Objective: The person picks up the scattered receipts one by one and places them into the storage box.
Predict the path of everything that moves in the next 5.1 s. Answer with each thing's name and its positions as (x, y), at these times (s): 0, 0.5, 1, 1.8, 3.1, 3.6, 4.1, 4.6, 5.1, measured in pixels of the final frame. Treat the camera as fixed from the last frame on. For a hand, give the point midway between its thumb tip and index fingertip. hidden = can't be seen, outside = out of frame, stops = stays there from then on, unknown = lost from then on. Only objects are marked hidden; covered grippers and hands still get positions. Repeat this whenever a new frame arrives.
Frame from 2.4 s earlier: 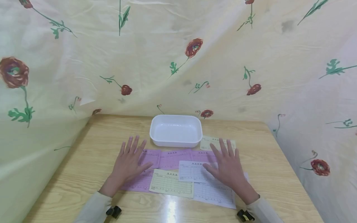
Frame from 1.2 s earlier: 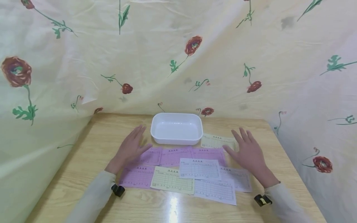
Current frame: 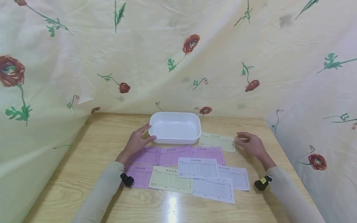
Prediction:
yellow receipt: (218, 142) (217, 142) (219, 142) (224, 135) (213, 117) (199, 113) (183, 115) (174, 121) (171, 126)
right hand: (242, 137) (238, 138) (240, 138) (246, 131) (236, 113) (221, 110) (205, 112) (194, 116) (189, 120)

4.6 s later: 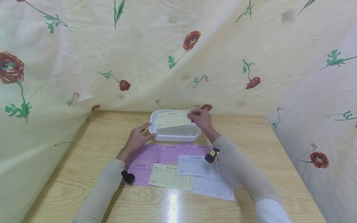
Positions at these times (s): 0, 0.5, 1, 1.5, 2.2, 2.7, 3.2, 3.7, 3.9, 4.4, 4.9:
yellow receipt: (174, 119) (171, 124) (170, 127) stops
right hand: (195, 114) (190, 118) (188, 120) (197, 114) (219, 126) (229, 142) (227, 156) (224, 158) (223, 159) (222, 158) (218, 159)

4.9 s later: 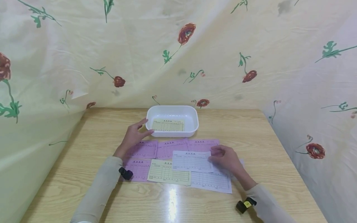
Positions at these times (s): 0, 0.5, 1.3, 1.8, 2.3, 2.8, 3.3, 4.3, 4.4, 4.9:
white receipt: (193, 162) (192, 162) (197, 162) (200, 157) (199, 145) (195, 129) (188, 117) (171, 116) (170, 118) (166, 122)
right hand: (216, 154) (215, 155) (219, 151) (222, 147) (222, 135) (219, 121) (212, 110) (192, 109) (190, 110) (186, 113)

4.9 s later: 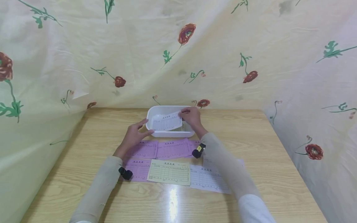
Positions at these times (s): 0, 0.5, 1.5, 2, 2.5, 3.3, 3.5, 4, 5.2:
white receipt: (224, 168) (224, 168) (224, 168) (224, 168) (224, 168) (224, 168) (225, 167) (225, 166) (224, 147)
right hand: (186, 113) (190, 109) (223, 125) (242, 141) (249, 153) (248, 161) (248, 162) (249, 163) (250, 146)

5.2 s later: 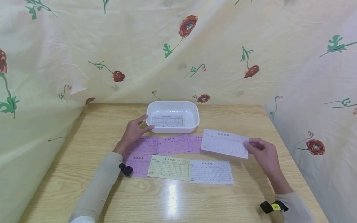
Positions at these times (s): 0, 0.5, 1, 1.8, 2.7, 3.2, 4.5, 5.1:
white receipt: (225, 144) (218, 133) (208, 123) (186, 109) (171, 111) (168, 117) (170, 120) (170, 120)
right hand: (251, 142) (244, 132) (234, 120) (209, 105) (192, 107) (188, 111) (205, 124) (198, 151)

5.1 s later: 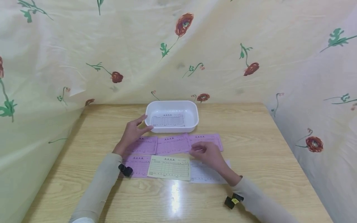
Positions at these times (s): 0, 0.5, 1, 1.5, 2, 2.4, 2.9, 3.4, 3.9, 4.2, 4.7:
yellow receipt: (169, 168) (169, 168) (169, 168) (171, 168) (172, 161) (174, 156) (177, 144) (181, 128) (179, 115) (178, 109) (173, 108)
right hand: (197, 151) (194, 160) (193, 163) (193, 162) (194, 155) (197, 149) (200, 138) (205, 120) (202, 107) (201, 102) (193, 100)

